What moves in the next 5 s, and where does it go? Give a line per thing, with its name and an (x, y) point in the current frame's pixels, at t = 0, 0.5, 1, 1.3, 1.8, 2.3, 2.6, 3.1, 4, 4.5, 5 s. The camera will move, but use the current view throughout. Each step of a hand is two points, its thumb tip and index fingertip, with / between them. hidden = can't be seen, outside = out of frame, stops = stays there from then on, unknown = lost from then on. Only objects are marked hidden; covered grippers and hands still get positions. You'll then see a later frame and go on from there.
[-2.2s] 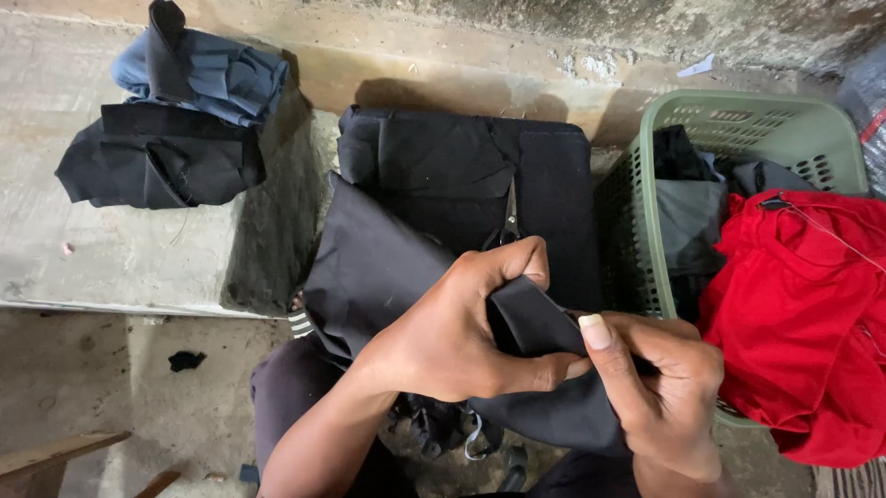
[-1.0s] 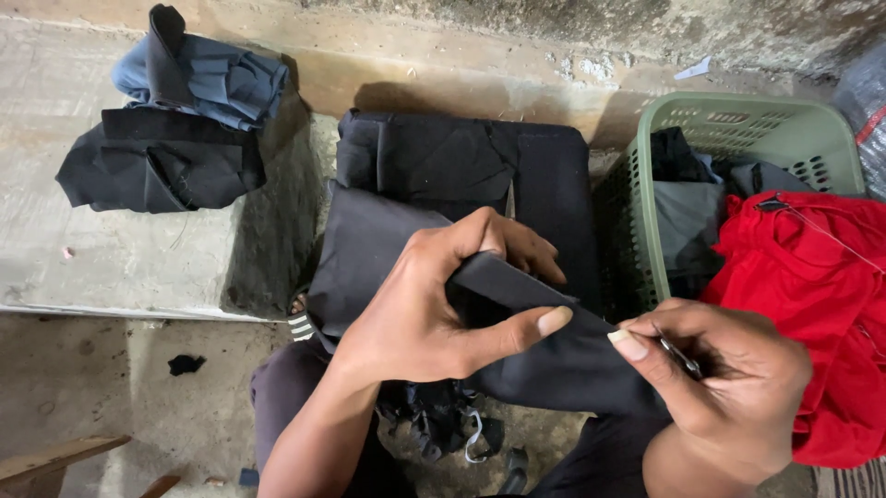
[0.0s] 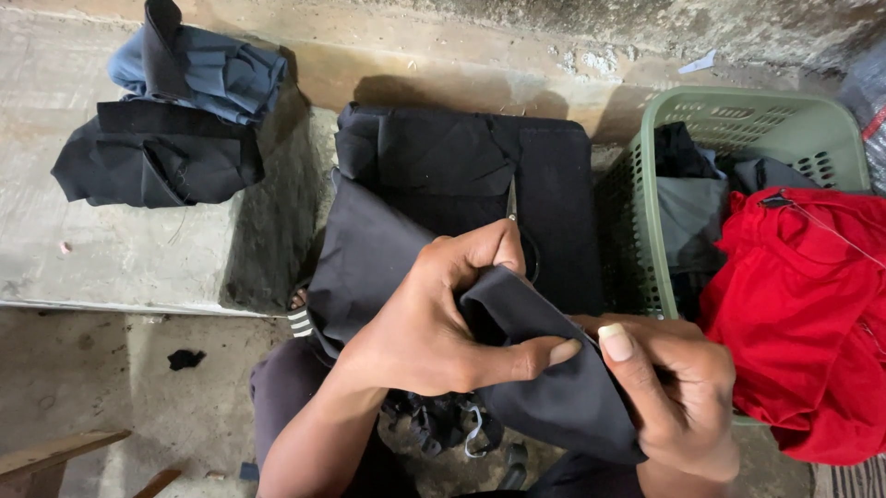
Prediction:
left hand: (571, 344)/(483, 302) (574, 345)/(488, 303) (574, 345)/(486, 303) (575, 345)/(485, 302) (574, 345)/(489, 304) (580, 347)/(493, 305) (579, 347)/(493, 301) (582, 348)/(496, 302) (584, 352)/(503, 307) (585, 353)/(508, 309) (584, 359)/(511, 309)
right hand: (609, 335)/(637, 389) (608, 336)/(594, 371) (607, 342)/(575, 351) (606, 341)/(577, 355) (603, 339)/(567, 333) (602, 337)/(590, 376) (599, 336)/(563, 334) (602, 332)/(582, 367) (592, 333)/(582, 373) (597, 332)/(601, 385) (593, 330)/(570, 368)

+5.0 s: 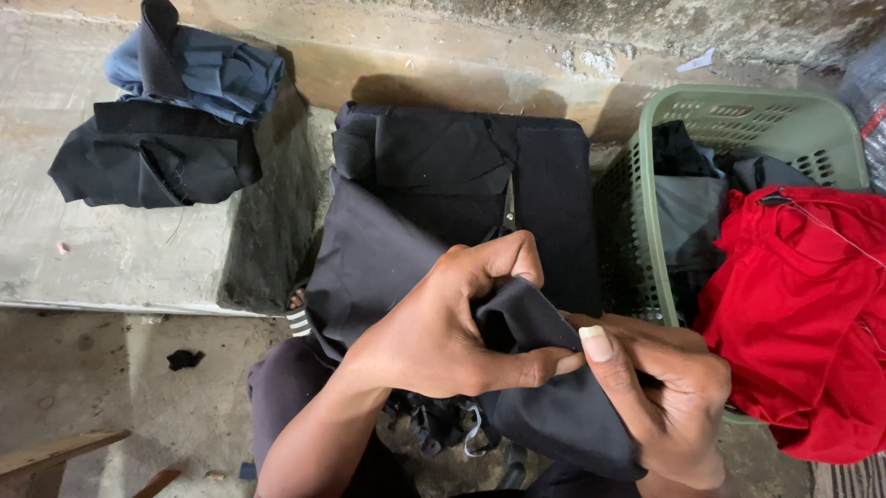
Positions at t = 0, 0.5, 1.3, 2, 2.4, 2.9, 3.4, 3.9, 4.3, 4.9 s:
dark grey fabric piece: (518, 318) (519, 318) (520, 322) (500, 311) (502, 319) (508, 325) (517, 332) (506, 318) stops
small metal thread snips: hidden hidden hidden (697, 363) (706, 378) (650, 374) (636, 366) (642, 351) hidden hidden
left hand: (577, 358)/(504, 308) (578, 352)/(505, 311) (580, 357)/(511, 315) (543, 330)/(469, 295) (564, 356)/(473, 303) (571, 365)/(482, 316) (576, 371)/(496, 318) (575, 359)/(485, 304) (572, 348)/(475, 300) (571, 354)/(471, 295)
right hand: (588, 329)/(565, 367) (593, 328)/(596, 385) (591, 324)/(599, 383) (642, 354)/(653, 353) (649, 375)/(652, 359) (600, 404)/(607, 351) (585, 348)/(591, 363) (660, 352)/(602, 336) (611, 343)/(590, 378) (608, 349)/(647, 400)

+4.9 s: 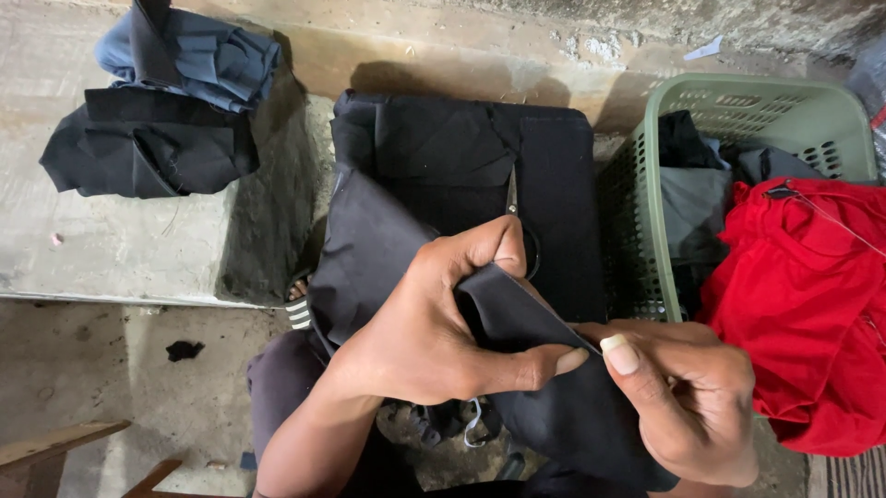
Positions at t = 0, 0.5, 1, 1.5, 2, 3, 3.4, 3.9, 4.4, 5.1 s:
dark grey fabric piece: (507, 313) (508, 312) (509, 311) (511, 313) (514, 312) (515, 313) (514, 313) (516, 314) (522, 318) (523, 320)
left hand: (581, 355)/(477, 294) (580, 355)/(483, 291) (580, 355)/(484, 292) (584, 355)/(489, 296) (586, 354)/(488, 295) (586, 358)/(490, 299) (584, 355)/(489, 296) (586, 354)/(493, 296) (588, 363)/(498, 303) (587, 361)/(506, 306)
right hand: (616, 347)/(655, 399) (609, 349)/(581, 364) (609, 347)/(628, 391) (617, 342)/(653, 401) (613, 342)/(582, 363) (609, 346)/(576, 363) (605, 343)/(578, 368) (609, 339)/(660, 401) (603, 340)/(641, 400) (599, 338)/(615, 392)

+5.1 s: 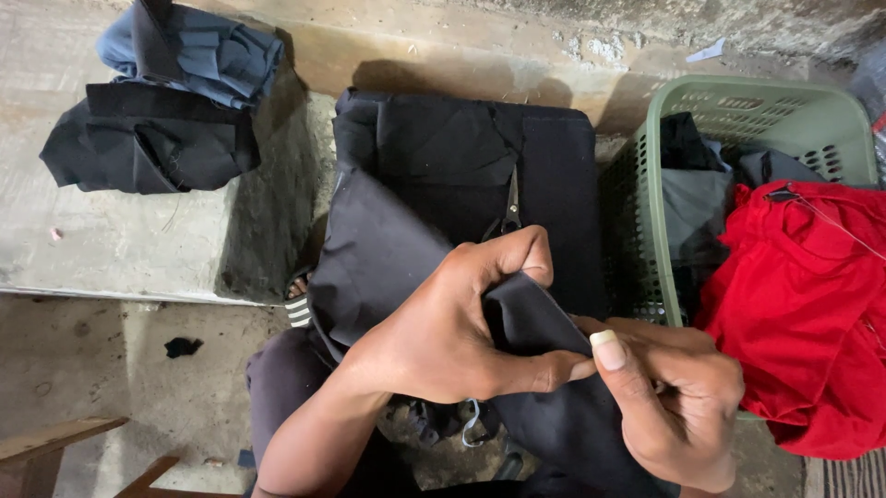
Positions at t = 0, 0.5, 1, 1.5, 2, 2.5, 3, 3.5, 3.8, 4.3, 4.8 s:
dark grey fabric piece: (525, 320) (525, 321) (518, 311) (509, 304) stops
small metal thread snips: hidden hidden (624, 348) (704, 358) (689, 368) hidden hidden hidden hidden hidden hidden
left hand: (590, 360)/(508, 305) (591, 367)/(509, 308) (589, 351)/(495, 292) (559, 328)/(476, 293) (576, 338)/(466, 280) (586, 352)/(486, 291) (586, 352)/(486, 287) (584, 350)/(482, 289) stops
right hand: (600, 338)/(616, 393) (600, 343)/(591, 382) (607, 380)/(581, 319) (648, 345)/(654, 350) (662, 373)/(648, 345) (635, 340)/(598, 353) (627, 345)/(665, 390) (615, 347)/(581, 343) (615, 347)/(599, 367) (616, 344)/(642, 393) (606, 343)/(582, 356)

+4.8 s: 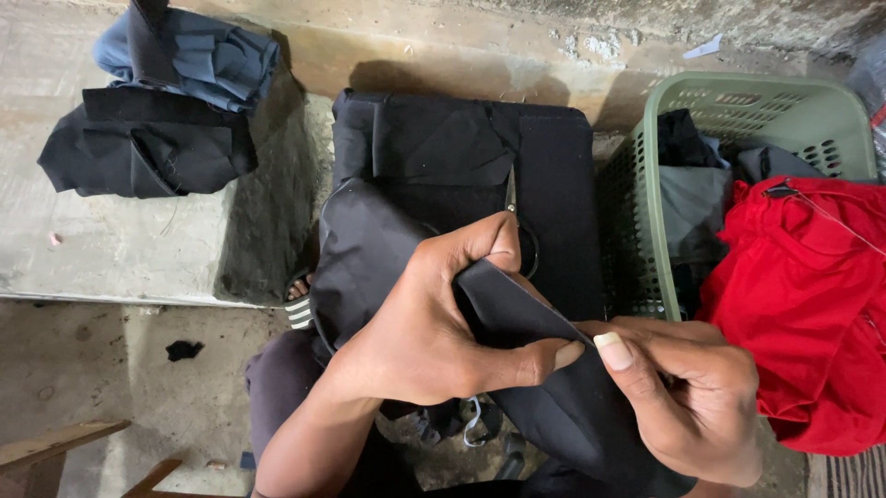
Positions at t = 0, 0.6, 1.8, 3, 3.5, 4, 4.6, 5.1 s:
dark grey fabric piece: (503, 307) (506, 308) (511, 312) (518, 319) (521, 322) (522, 325) (522, 323) (516, 309)
left hand: (578, 348)/(474, 288) (582, 347)/(476, 290) (584, 354)/(484, 290) (585, 366)/(493, 300) (585, 363)/(500, 309) (586, 366)/(499, 310) (584, 365)/(502, 307) (586, 350)/(490, 293)
right hand: (605, 341)/(581, 355) (609, 337)/(661, 386) (600, 339)/(640, 388) (597, 344)/(575, 338) (595, 342)/(567, 323) (593, 348)/(569, 329) (592, 346)/(569, 322) (598, 382)/(583, 307)

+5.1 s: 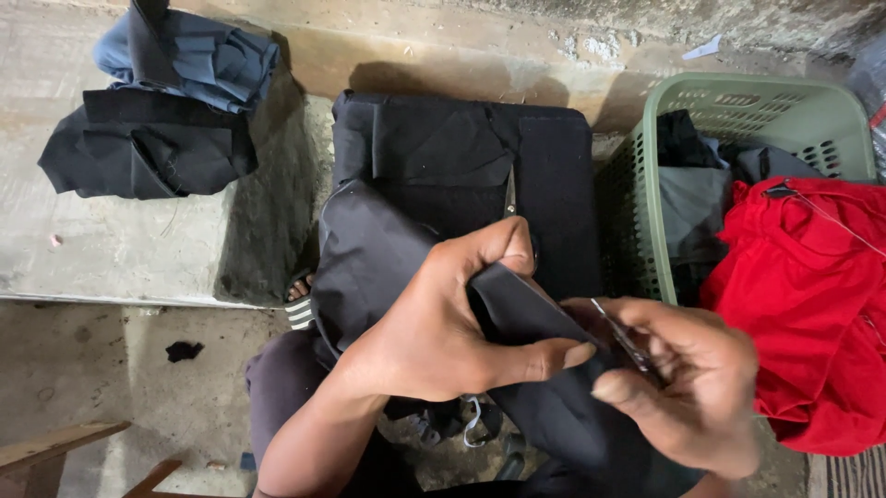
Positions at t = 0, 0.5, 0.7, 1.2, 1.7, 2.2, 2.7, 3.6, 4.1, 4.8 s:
small metal thread snips: (626, 340) (719, 344) (712, 353) (634, 349) (627, 346) (620, 343) (613, 340) (611, 343) (609, 345) hidden
left hand: (584, 350)/(489, 294) (553, 334)/(481, 299) (578, 350)/(490, 308) (588, 349)/(491, 316) (590, 353)/(484, 305) (589, 346)/(485, 304) (587, 341)/(481, 298) (588, 344)/(484, 301) (590, 347)/(486, 300) (596, 348)/(491, 302)
right hand: (596, 381)/(582, 307) (664, 341)/(668, 349) (655, 351)/(663, 350) (664, 346)/(600, 323) (629, 350)/(601, 356) (625, 345)/(651, 388) (633, 339)/(622, 371) (620, 343)/(627, 375) (627, 341)/(619, 374) (618, 339)/(612, 375)

